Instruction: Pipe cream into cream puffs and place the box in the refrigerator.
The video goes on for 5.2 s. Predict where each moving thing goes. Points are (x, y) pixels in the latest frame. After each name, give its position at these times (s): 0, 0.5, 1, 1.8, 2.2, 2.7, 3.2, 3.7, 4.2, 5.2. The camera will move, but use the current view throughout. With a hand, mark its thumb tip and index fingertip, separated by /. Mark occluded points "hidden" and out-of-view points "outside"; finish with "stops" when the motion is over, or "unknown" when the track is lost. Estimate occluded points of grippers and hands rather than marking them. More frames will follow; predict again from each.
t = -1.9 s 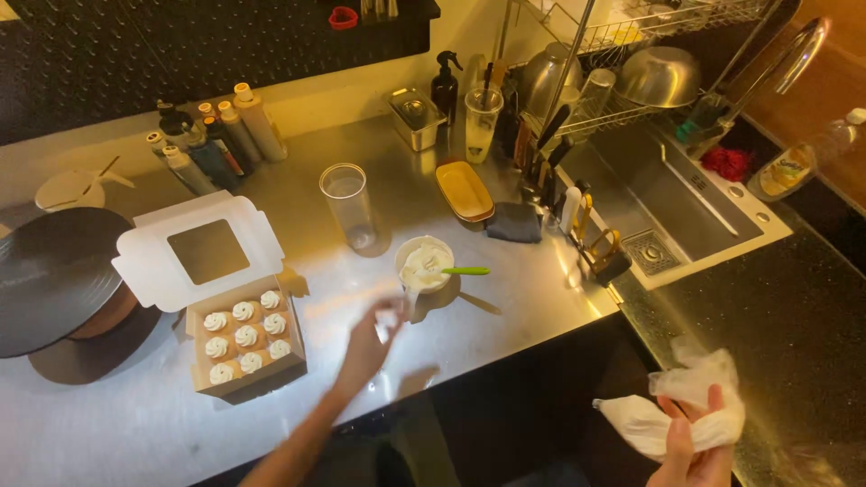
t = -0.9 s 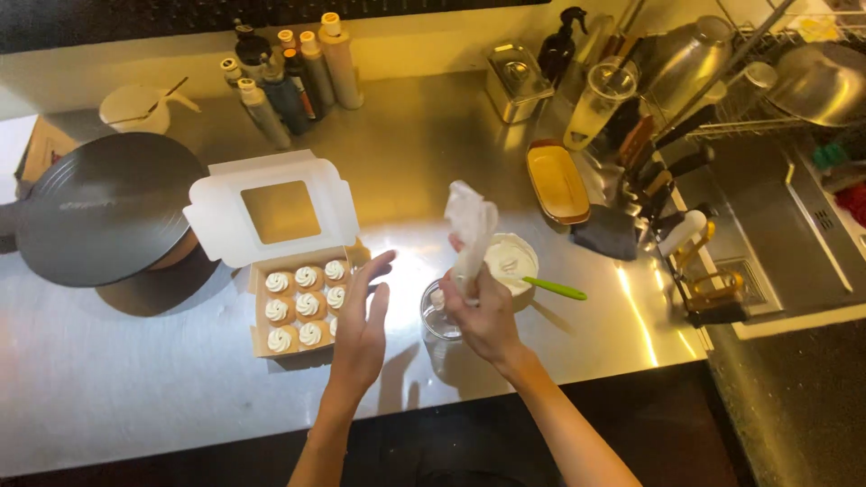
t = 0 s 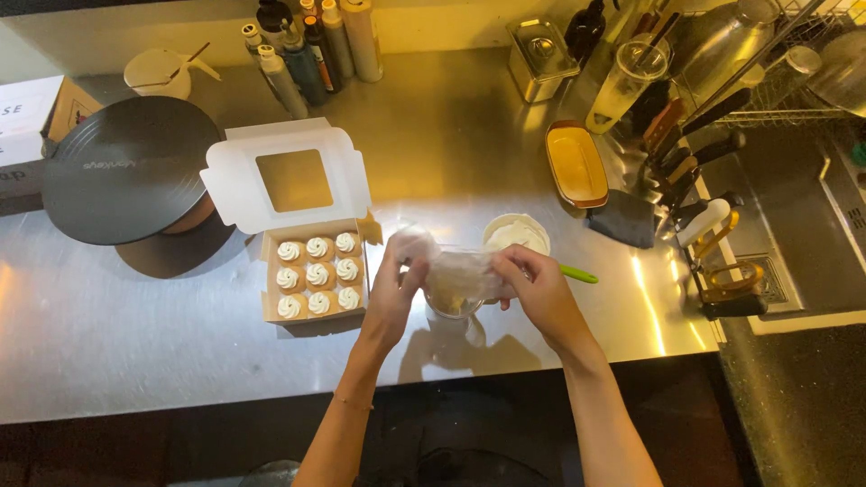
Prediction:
plastic piping bag: (457, 275) (441, 293) (447, 298) (458, 285) stops
white plastic measuring jug: (517, 239) (517, 239) (517, 239) (517, 239) (517, 239) (595, 215) (631, 219) (563, 179) (616, 211) (299, 392)
green spatula: (572, 272) (572, 272) (572, 272) (572, 272) (603, 228) (653, 190) (716, 186) (668, 194) (678, 147) (487, 247)
left hand: (418, 253)/(424, 244) (381, 309)/(391, 296) (399, 275)/(421, 272) (391, 362)/(406, 360) (586, 285)/(548, 263) (621, 248)/(595, 244) (648, 273)/(611, 264) (538, 281)/(550, 259) (600, 297)/(566, 260) (380, 410)/(362, 439)
right hand: (501, 262)/(489, 269) (514, 274)/(496, 269) (517, 286)/(505, 285) (557, 256)/(570, 247) (610, 235)/(624, 230) (683, 194)/(677, 185) (739, 208)/(716, 177) (721, 201)/(725, 180) (774, 136)/(746, 95) (521, 261)/(514, 258)

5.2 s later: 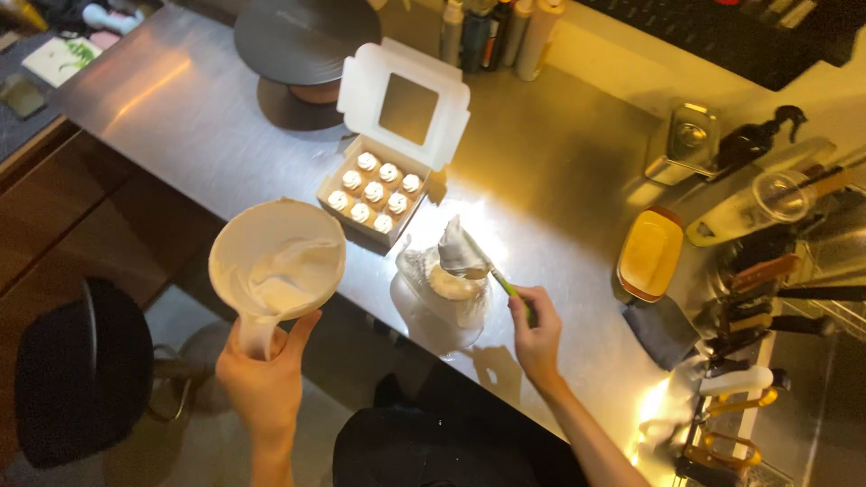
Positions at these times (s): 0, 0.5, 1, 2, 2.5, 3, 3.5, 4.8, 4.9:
white plastic measuring jug: (277, 261) (342, 279) (499, 278) (518, 278) (531, 195) (518, 180) (525, 210) (477, 189) (476, 196)
green spatula: (491, 269) (521, 314) (588, 255) (573, 305) (720, 166) (630, 217) (614, 226) (634, 257) (646, 253)
left hand: (315, 312)/(291, 321) (353, 334)/(332, 333) (446, 339)/(430, 335) (468, 319)/(462, 302) (455, 277)/(442, 272) (467, 259)/(444, 246) (469, 293)/(485, 233) (441, 307)/(435, 302) (449, 309)/(444, 307)
right hand: (511, 300)/(508, 294) (551, 338)/(556, 325) (678, 306)/(643, 273) (656, 315)/(641, 276) (799, 232)/(835, 179) (787, 237)/(741, 196) (754, 242)/(695, 195) (675, 335)/(680, 303) (693, 335)/(701, 303)

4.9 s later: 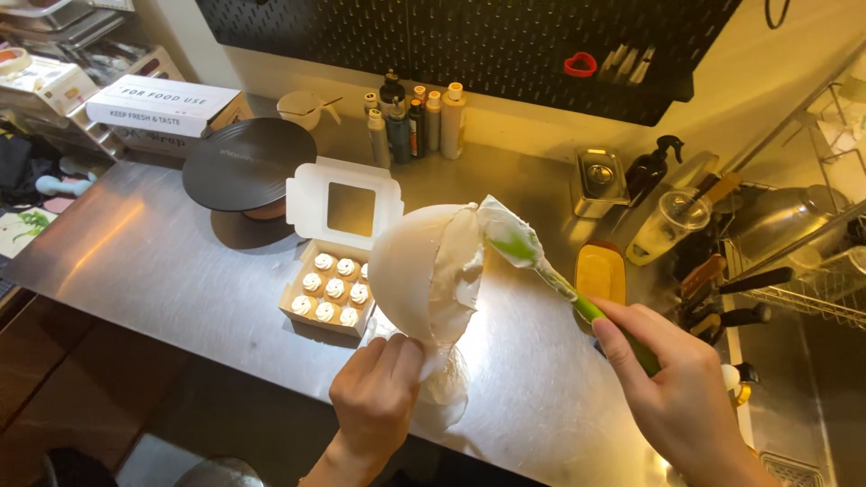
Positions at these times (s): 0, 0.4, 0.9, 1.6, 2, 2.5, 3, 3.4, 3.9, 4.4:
white plastic measuring jug: (428, 275) (440, 269) (426, 275) (416, 276) (430, 269) (469, 270) (462, 277) (460, 301) (436, 282) (413, 259)
green spatula: (552, 277) (520, 320) (570, 288) (588, 255) (559, 256) (537, 277) (513, 286) (491, 233) (473, 273) (499, 227)
left hand: (418, 361)/(412, 357) (415, 342)/(396, 339) (411, 342)/(408, 335) (408, 333)/(399, 326) (415, 332)/(413, 330) (430, 332)/(417, 295) (416, 340)/(399, 332) (403, 352)/(397, 321) (372, 330)/(368, 300) (348, 314)/(331, 306)
right hand: (600, 328)/(600, 304) (610, 360)/(590, 319) (634, 338)/(615, 323) (667, 313)/(638, 300) (609, 329)/(591, 305) (675, 299)/(597, 250) (557, 345)/(563, 348) (546, 247)/(544, 221) (572, 248)/(528, 229) (563, 265)/(561, 231)

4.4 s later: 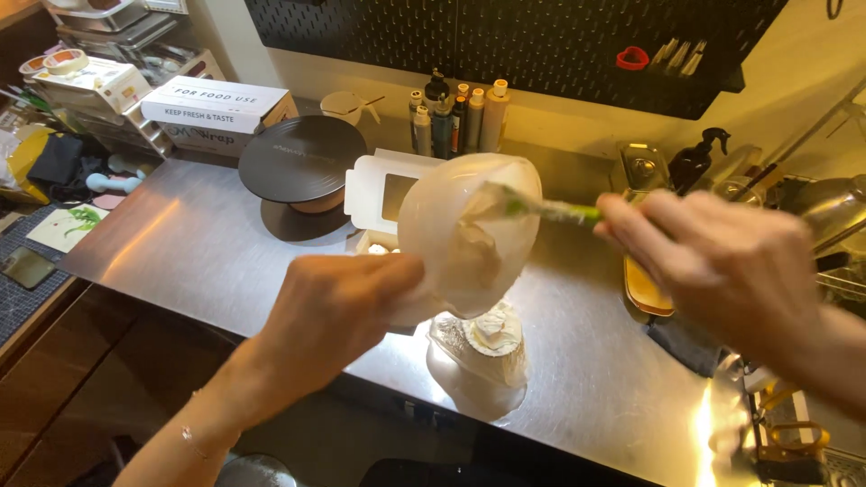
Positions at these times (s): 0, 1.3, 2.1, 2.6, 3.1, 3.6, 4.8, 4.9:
white plastic measuring jug: (468, 237) (411, 311) (611, 341) (485, 351) (431, 305) (358, 291) (700, 348) (701, 347)
green spatula: (548, 208) (560, 352) (663, 402) (542, 424) (508, 343) (515, 351) (698, 374) (698, 369)
left hand: (403, 289)/(390, 280) (386, 383)/(357, 402) (513, 411)/(519, 419) (447, 424)/(443, 436) (397, 388)/(398, 408) (360, 375)/(335, 371) (663, 411)/(639, 402) (665, 416)/(637, 400)
right hand: (615, 246)/(612, 213) (578, 395)/(578, 371) (685, 437)/(666, 405) (584, 445)/(560, 461) (572, 372)/(558, 347) (569, 404)/(562, 383) (686, 398)/(687, 391) (691, 396)/(693, 386)

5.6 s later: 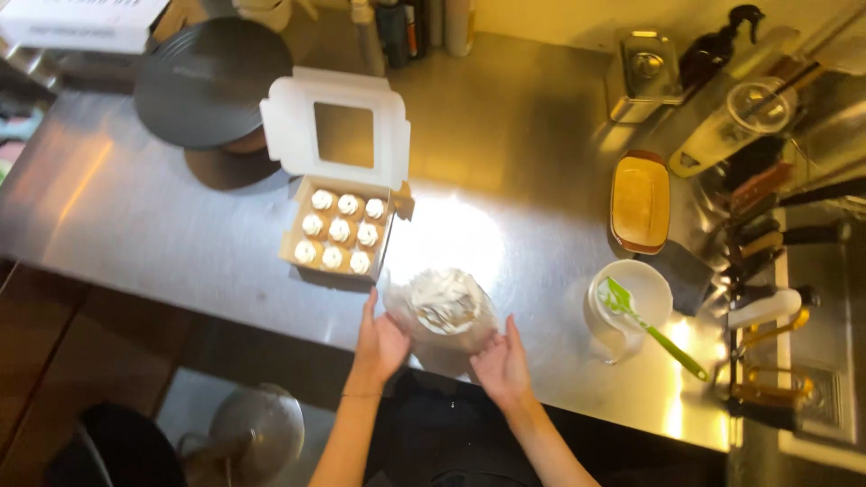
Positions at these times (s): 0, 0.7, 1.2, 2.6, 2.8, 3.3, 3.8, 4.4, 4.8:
plastic piping bag: (444, 306) (475, 176) (573, 55) outside outside outside outside (557, 378) hidden
refrigerator door: hidden (549, 436) (549, 436) (549, 436) (549, 436) (602, 442) outside outside outside
left hand: (368, 289)/(411, 289) (388, 107)/(456, 116) outside (855, 485)/(848, 477) (557, 434)/(603, 432) unknown
right hand: (511, 324)/(484, 328) (595, 195)/(555, 162) outside/(828, 39) outside outside (461, 402)/(478, 395) outside outside outside

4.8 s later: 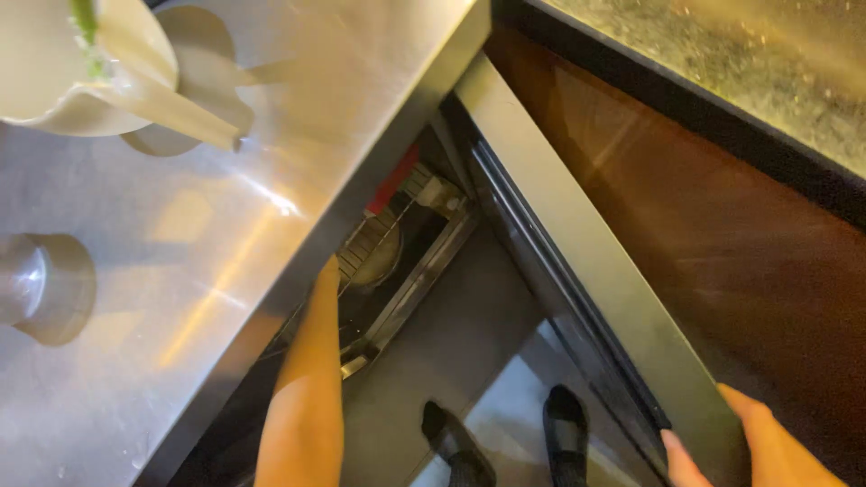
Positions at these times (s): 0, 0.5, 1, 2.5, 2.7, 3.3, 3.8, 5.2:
refrigerator door: (595, 277) (352, 257) (359, 285) hidden hidden hidden hidden hidden
left hand: (334, 229)/(327, 232) (223, 394)/(223, 377) unknown
right hand: (664, 439)/(706, 379) (286, 398)/(359, 352) (292, 334)/(302, 330) outside outside outside outside outside

